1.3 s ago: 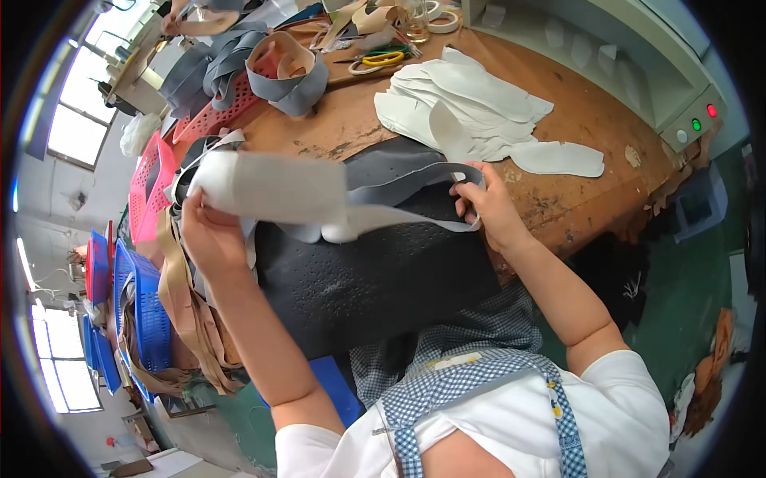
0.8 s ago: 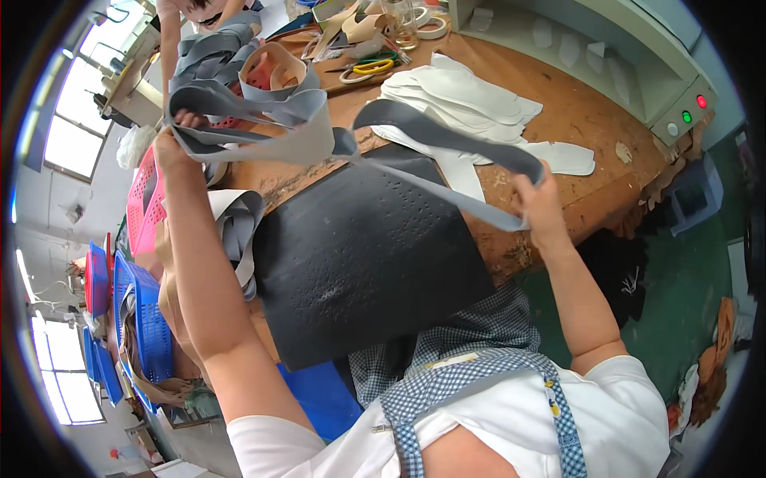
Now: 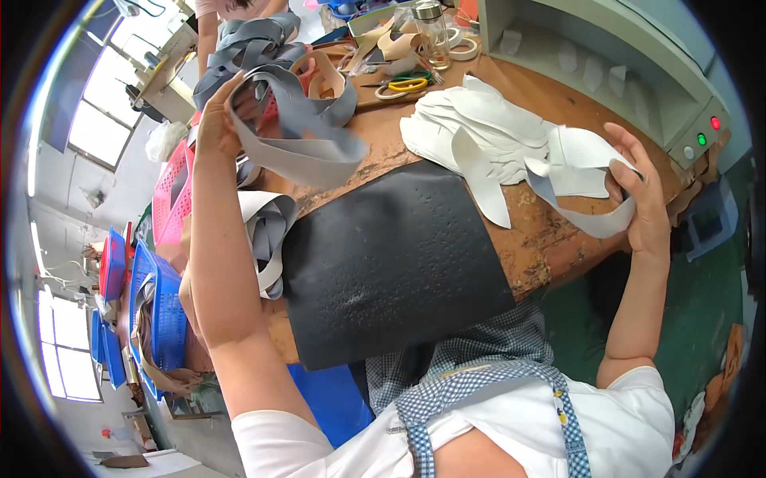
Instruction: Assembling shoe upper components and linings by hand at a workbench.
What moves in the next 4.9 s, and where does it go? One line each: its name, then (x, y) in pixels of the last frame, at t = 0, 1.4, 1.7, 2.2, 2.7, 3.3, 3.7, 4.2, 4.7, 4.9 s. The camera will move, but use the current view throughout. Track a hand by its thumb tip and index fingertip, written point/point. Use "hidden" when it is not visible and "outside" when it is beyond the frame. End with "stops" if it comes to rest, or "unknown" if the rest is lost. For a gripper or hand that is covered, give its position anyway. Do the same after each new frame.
grey looped shoe upper: (580, 185) (388, 250) stops
white notched heel stiffener: hidden (559, 167) (572, 172) (536, 233) (535, 217) (540, 219) (604, 161) (614, 159) stops
white notched heel stiffener: hidden (555, 170) (568, 176) (533, 238) (531, 222) (516, 235) (527, 277) (507, 238) (509, 239) (546, 255)
white notched heel stiffener: hidden (570, 167) (582, 171) (565, 231) (582, 217) (551, 233) (551, 274) (545, 232) (554, 233) (571, 239)
left hand: (235, 77)/(243, 85) (354, 268)/(356, 256) (443, 298)/(452, 291) (506, 238)/(501, 232) (517, 234)/(505, 218) (511, 252)/(516, 260) (484, 313)/(484, 322) (500, 266)/(515, 261) (524, 272)/(527, 275) (534, 281)/(540, 279)
right hand: (615, 159)/(608, 128) (577, 182)/(584, 163) (585, 178)/(587, 169) (585, 231)/(582, 229) (572, 217)/(564, 218) (561, 215)/(558, 224) (637, 150)/(633, 156) (523, 286)/(534, 252) (543, 275)/(544, 261) (584, 238)/(581, 239)

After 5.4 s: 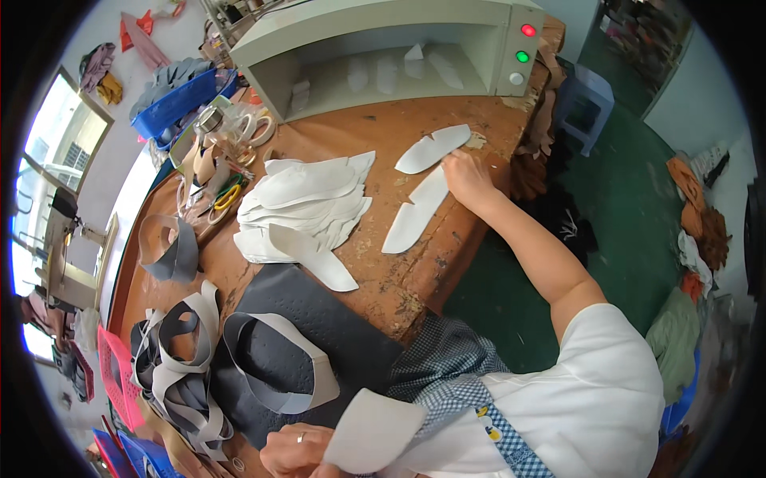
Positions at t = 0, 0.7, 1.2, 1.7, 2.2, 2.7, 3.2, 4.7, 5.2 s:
white notched heel stiffener: (373, 430) (347, 134) (323, 75) (324, 75) (324, 75) (324, 75) hidden hidden hidden
white notched heel stiffener: (299, 96) (299, 96) (299, 96) (306, 88) (304, 192) (341, 342) (317, 326) (342, 339) (307, 360)
left hand: (344, 460)/(344, 455) (374, 319)/(376, 310) (377, 325)/(379, 317) (380, 315)/(383, 307) (365, 311)/(367, 304) (328, 312)/(332, 307) (299, 304)/(306, 303) (328, 362)/(312, 358) (300, 380)/(296, 360)
right hand: (439, 168)/(445, 161) (358, 143)/(356, 143) (328, 71)/(340, 72) (307, 101)/(309, 99) (301, 124)/(297, 127) (323, 285)/(325, 282) (293, 276)/(306, 278) (345, 336)/(331, 317) (313, 366)/(298, 339)

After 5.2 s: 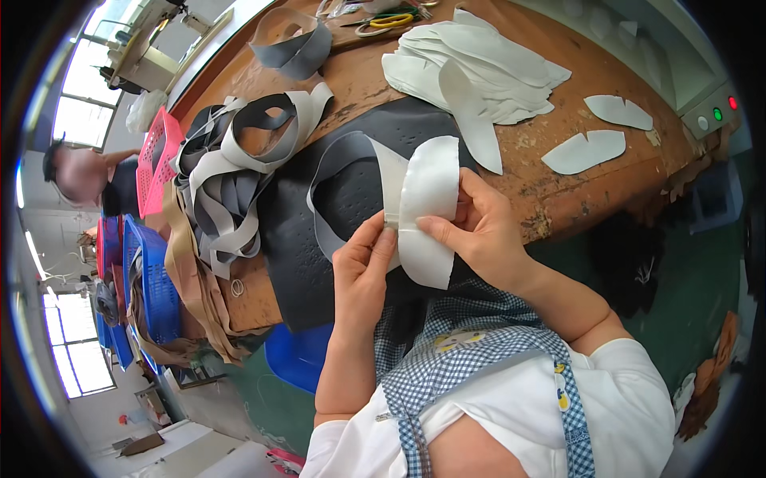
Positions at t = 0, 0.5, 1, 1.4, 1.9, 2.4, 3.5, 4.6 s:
white notched heel stiffener: (429, 213) (428, 213) (425, 214) (412, 216) (383, 227) (400, 219) (424, 207) (398, 228)
left hand: (391, 231)/(397, 208) (393, 235)/(406, 215) (389, 233)/(407, 216) (396, 239)/(400, 222) (373, 251)/(376, 231) (389, 243)/(392, 225) (388, 217)/(411, 215) (400, 245)/(397, 225)
right hand: (425, 223)/(425, 185) (423, 220)/(425, 181) (420, 222)/(420, 182) (411, 224)/(415, 191) (397, 217)/(401, 200) (403, 238)/(409, 206) (418, 217)/(421, 185) (401, 212)/(406, 184)

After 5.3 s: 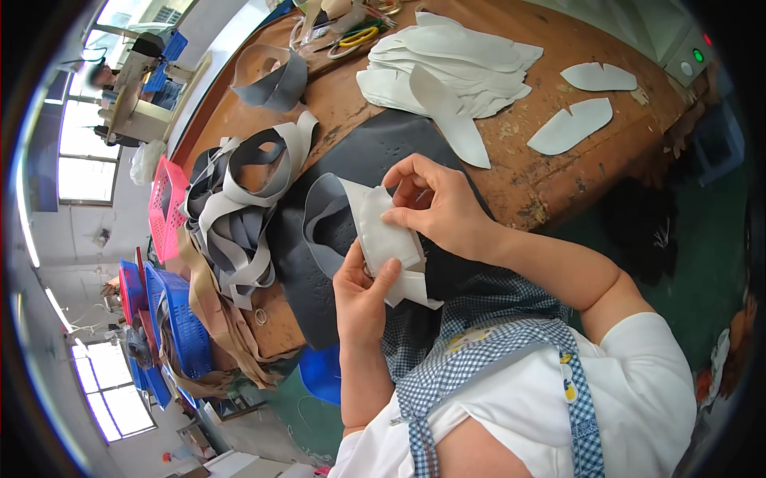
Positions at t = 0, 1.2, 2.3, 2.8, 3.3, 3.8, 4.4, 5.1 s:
grey looped shoe upper: (345, 227) (390, 172) (411, 188) (410, 190) (415, 193) (426, 194) (389, 202) (368, 194)
white notched heel stiffener: (390, 243) (393, 218) (434, 254) (421, 241) (429, 243) (443, 248) (413, 245) (391, 204)
left hand: (398, 260)/(380, 228) (364, 244)/(362, 247) (429, 256)/(413, 226) (416, 233)/(410, 220) (410, 228)/(407, 226) (427, 232)/(418, 227) (377, 213)/(383, 202) (400, 229)/(392, 202)
right hand: (388, 218)/(392, 190) (425, 237)/(406, 201) (449, 207)/(427, 221) (441, 265)/(430, 244) (447, 251)/(431, 225) (447, 250)/(432, 230) (414, 238)/(426, 235) (389, 168)/(407, 186)

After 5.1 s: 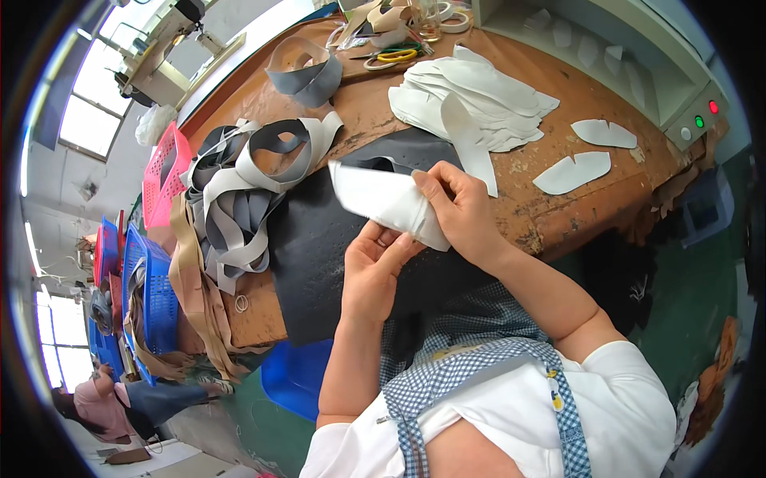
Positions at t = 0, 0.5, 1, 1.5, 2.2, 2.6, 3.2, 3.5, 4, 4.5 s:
grey looped shoe upper: (385, 200) (381, 204) (384, 219) (433, 312) (350, 208) (375, 193) (367, 215) stops
white notched heel stiffener: (407, 212) (396, 223) (399, 246) (391, 258) (321, 259) hidden hidden hidden hidden hidden
left hand: (413, 235)/(406, 211) (382, 233)/(380, 215) (355, 227)/(371, 222) (366, 312)/(377, 275) (298, 245)/(271, 206) (388, 269)/(397, 227) (196, 284)/(187, 282) (193, 291)/(185, 286) (163, 289)/(168, 290) (173, 292)/(185, 307)
right hand: (414, 178)/(423, 199) (412, 193)/(421, 217) (405, 237)/(425, 244) (472, 157)/(424, 197) (436, 153)/(428, 149) (421, 128)/(400, 114) (482, 185)/(471, 180) (472, 184)/(461, 179) (470, 176)/(459, 171) (352, 295)/(324, 277)

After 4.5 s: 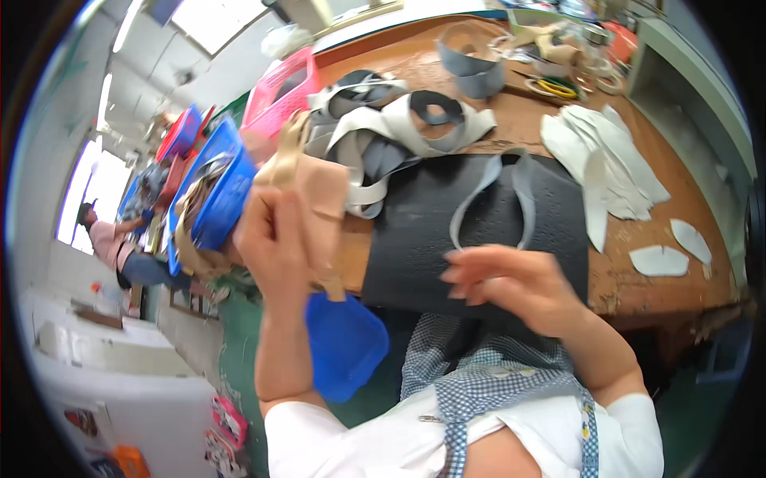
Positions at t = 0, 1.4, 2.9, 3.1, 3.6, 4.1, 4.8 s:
tan shoe upper strip: (314, 203) (521, 160) (566, 272) (568, 275) (574, 272) (570, 275) (551, 283)
left hand: (294, 188)/(297, 210) (312, 269)/(314, 265) (546, 267)/(550, 274) (554, 256)/(548, 274) (567, 257)/(542, 267) (532, 305)/(525, 299) (519, 292)/(526, 303)
right hand: (494, 275)/(468, 248) (572, 158)/(556, 147) (570, 292)/(568, 271) (571, 297)/(571, 272) (596, 288)/(569, 298) (566, 296)/(565, 286) (542, 301)/(546, 274)

